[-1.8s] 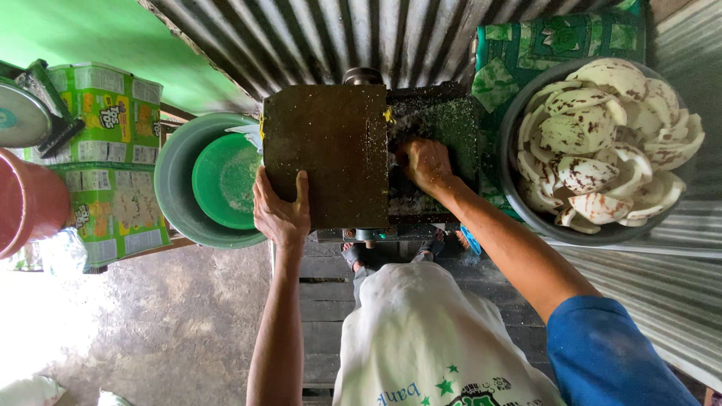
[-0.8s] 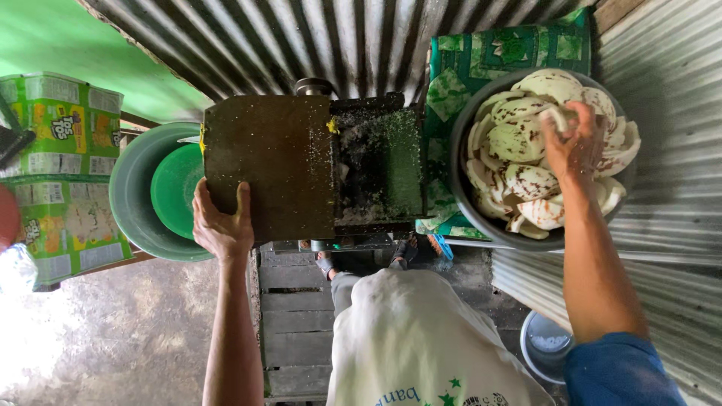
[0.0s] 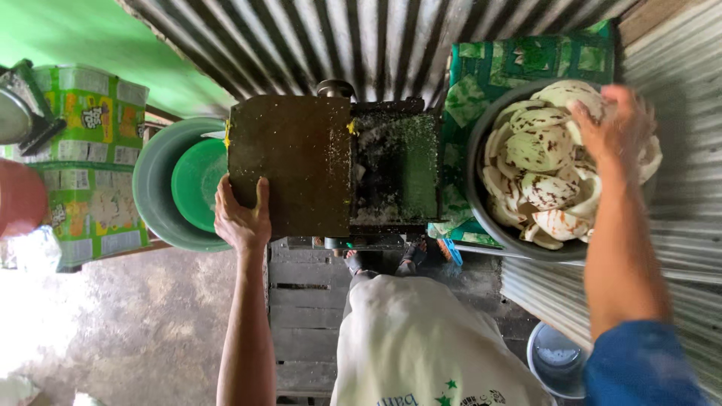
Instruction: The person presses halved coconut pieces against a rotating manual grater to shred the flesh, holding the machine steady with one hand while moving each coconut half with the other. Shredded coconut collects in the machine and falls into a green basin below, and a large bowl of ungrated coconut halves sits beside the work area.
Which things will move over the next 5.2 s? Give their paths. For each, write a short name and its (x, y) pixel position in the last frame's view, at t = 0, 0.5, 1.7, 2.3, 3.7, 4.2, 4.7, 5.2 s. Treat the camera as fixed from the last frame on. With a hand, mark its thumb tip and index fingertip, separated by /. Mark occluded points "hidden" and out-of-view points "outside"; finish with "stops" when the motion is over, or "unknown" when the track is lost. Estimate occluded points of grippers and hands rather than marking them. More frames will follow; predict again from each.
peeled white coconut half: (569, 96) (568, 89) (383, 169) (378, 167) stops
left hand: (265, 180)/(229, 174) (265, 181)/(229, 176) (279, 176)/(239, 172) stops
right hand: (571, 111)/(604, 95) (550, 99)/(576, 74) (406, 188)/(394, 162) (386, 186)/(384, 151) (396, 187)/(394, 161) (395, 183)/(388, 162) (400, 179)/(388, 160) (399, 178)/(397, 161)

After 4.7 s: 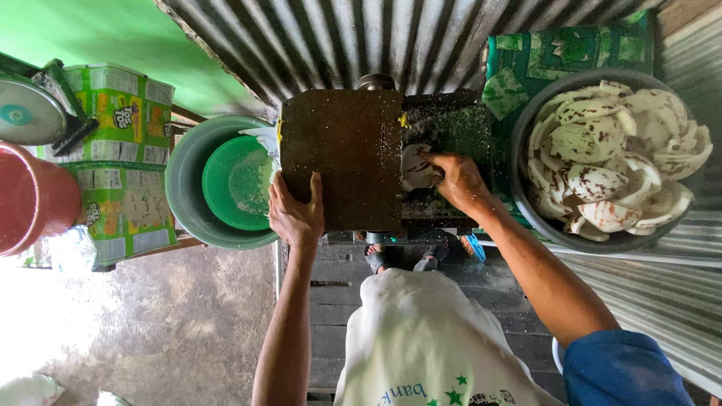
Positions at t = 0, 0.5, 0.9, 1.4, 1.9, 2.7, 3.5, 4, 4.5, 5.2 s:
right hand: (434, 174)/(422, 154) (433, 173)/(431, 156) (431, 165)/(426, 153) (443, 165)/(436, 150) (434, 172)/(440, 148) (425, 164)/(428, 150) (436, 160)/(423, 142) (449, 150)/(454, 156) (437, 165)/(422, 146) (429, 164)/(421, 146)

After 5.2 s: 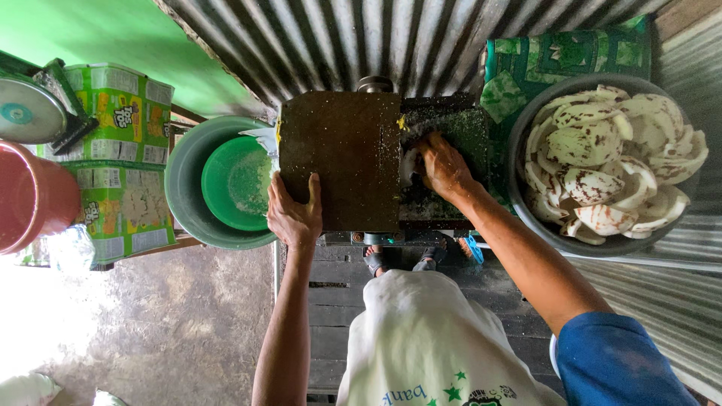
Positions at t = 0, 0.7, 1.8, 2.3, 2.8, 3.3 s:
right hand: (427, 166)/(420, 148) (419, 162)/(421, 148) (422, 156)/(420, 148) (422, 153)/(423, 146) (420, 149)/(416, 153) (422, 157)/(414, 148)

